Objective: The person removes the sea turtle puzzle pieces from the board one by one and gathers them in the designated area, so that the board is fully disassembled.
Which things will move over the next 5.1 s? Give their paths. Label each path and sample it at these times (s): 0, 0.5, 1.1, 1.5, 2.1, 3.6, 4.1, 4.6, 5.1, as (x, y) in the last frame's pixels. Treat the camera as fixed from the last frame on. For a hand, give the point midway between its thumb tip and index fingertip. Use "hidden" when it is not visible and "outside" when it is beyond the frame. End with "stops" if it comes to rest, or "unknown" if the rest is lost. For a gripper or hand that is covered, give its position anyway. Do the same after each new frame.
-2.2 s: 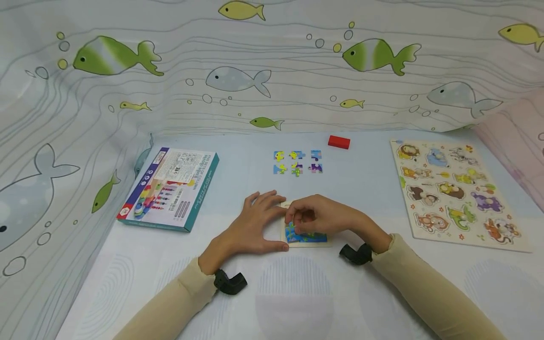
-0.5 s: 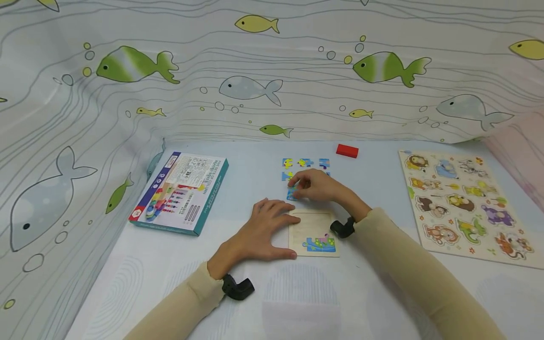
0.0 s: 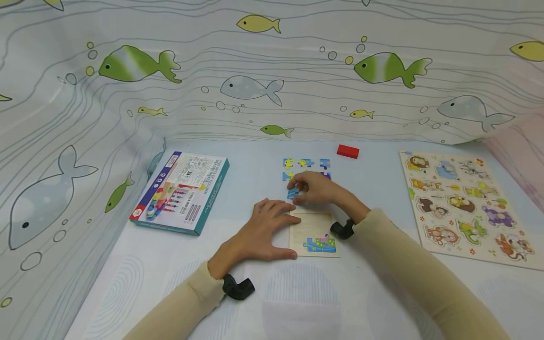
right hand: (286, 197) (285, 196) (282, 193) (287, 189) (309, 221) (309, 241) stops

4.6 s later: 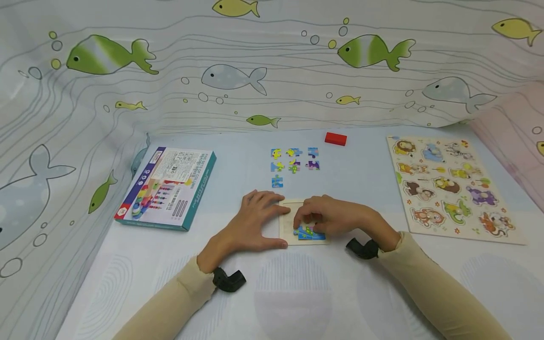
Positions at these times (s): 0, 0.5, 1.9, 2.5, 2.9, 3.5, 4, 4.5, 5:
blue and green edge puzzle piece: (304, 233) (304, 234) (303, 233) (304, 221) (311, 205) (309, 190) (303, 187) (303, 187) (299, 186)
right hand: (299, 231) (299, 232) (296, 232) (299, 219) (306, 203) (302, 187) (298, 187) (299, 190) (294, 188)

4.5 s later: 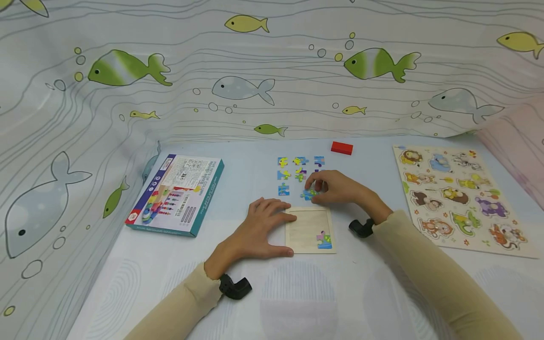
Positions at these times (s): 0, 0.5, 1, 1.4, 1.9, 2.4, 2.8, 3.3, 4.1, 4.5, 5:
right hand: (305, 197) (300, 195) (298, 179) (297, 175) (298, 184) (300, 193) (305, 195) (310, 222) (312, 242) (316, 245) (317, 246)

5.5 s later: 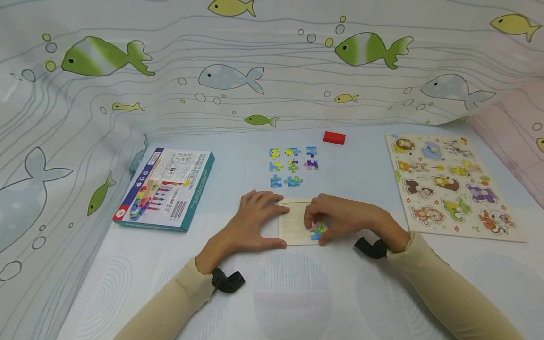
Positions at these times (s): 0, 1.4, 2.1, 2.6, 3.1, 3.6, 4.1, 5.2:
pink, green and blue corner puzzle piece: (318, 231) (318, 232) (318, 224) (317, 209) (320, 189) (317, 186) (317, 184) hidden
right hand: (311, 238) (310, 239) (308, 227) (309, 210) (312, 191) (309, 186) (310, 191) unknown

